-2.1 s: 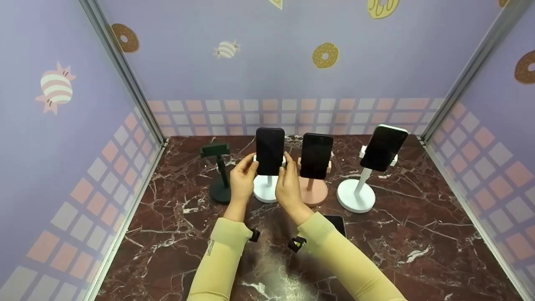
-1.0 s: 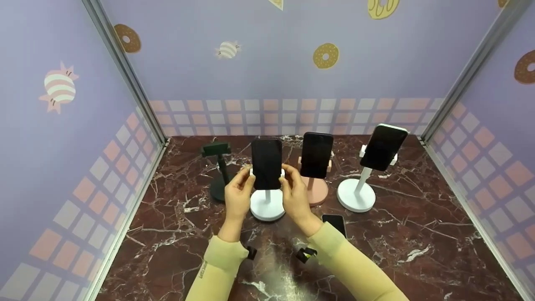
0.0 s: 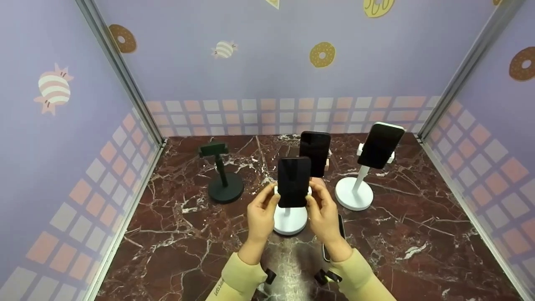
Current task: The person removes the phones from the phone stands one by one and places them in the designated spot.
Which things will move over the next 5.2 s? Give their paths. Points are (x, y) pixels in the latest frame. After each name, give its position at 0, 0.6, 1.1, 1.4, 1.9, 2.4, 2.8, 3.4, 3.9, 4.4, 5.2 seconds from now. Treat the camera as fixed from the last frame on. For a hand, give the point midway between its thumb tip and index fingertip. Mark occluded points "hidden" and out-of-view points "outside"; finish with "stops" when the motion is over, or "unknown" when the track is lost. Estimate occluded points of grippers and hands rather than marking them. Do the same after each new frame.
black smartphone: (293, 181) (298, 189) stops
right hand: (303, 186) (308, 193) (308, 194) (307, 182) (279, 166) (276, 169) (277, 169) (276, 169) (284, 167) stops

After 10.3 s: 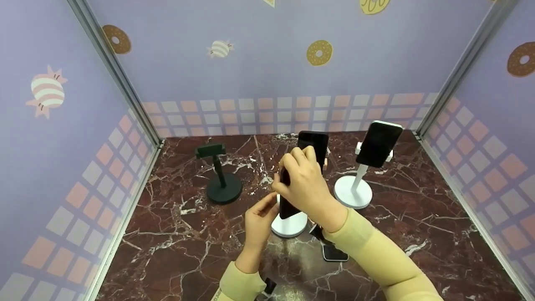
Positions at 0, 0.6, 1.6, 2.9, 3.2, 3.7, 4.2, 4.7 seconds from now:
white phone stand: (288, 222) (289, 221) (289, 215) stops
black smartphone: (293, 191) (295, 189) (304, 184) (325, 188) (331, 192) (338, 201) (343, 212) (351, 220)
left hand: (275, 195) (277, 195) (277, 195) (280, 197) (282, 195) (287, 192) (285, 192) (281, 188)
right hand: (277, 168) (282, 165) (293, 160) (320, 162) (325, 167) (333, 175) (336, 186) (342, 195)

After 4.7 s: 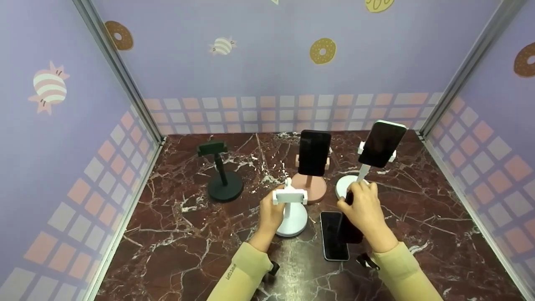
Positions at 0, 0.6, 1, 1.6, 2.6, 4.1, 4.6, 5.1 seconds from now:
white phone stand: (290, 211) (271, 195) (264, 183) (262, 177) stops
black smartphone: (353, 220) (359, 228) (362, 233) (362, 234) (359, 236) stops
left hand: (283, 187) (265, 172) (259, 166) (256, 160) stops
right hand: (344, 195) (348, 202) (350, 205) (349, 209) (340, 211) stops

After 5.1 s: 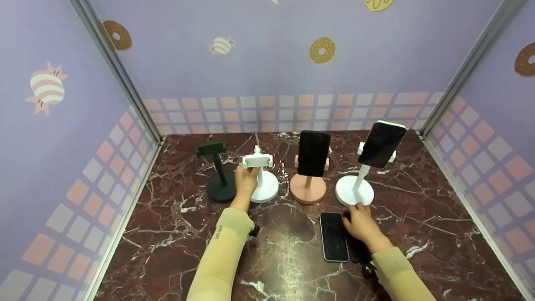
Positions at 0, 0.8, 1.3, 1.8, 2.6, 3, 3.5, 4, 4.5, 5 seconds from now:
pink phone stand: (308, 182) (308, 182) (308, 182) (308, 182) (308, 182) (309, 182) (308, 182) (307, 183) (304, 192) (298, 202)
black smartphone: (313, 153) (313, 153) (313, 153) (313, 153) (313, 153) (314, 153) (313, 153) (313, 153) (312, 160) (306, 172)
left hand: (257, 160) (257, 160) (256, 160) (256, 169) (289, 160) (294, 155) (296, 156) (295, 158) (295, 164) (287, 177)
right hand: (342, 212) (342, 212) (342, 207) (338, 193) (328, 163) (322, 159) (322, 158) (321, 158) (321, 165) (315, 176)

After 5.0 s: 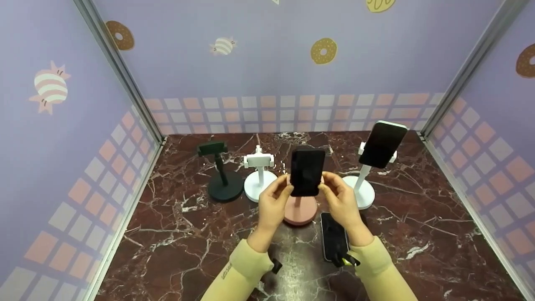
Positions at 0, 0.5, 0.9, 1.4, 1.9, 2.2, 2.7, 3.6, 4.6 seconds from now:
black smartphone: (307, 172) (304, 181) stops
right hand: (316, 176) (313, 183) (313, 185) (312, 184) (312, 165) (295, 163) (279, 167) (281, 167) (289, 161)

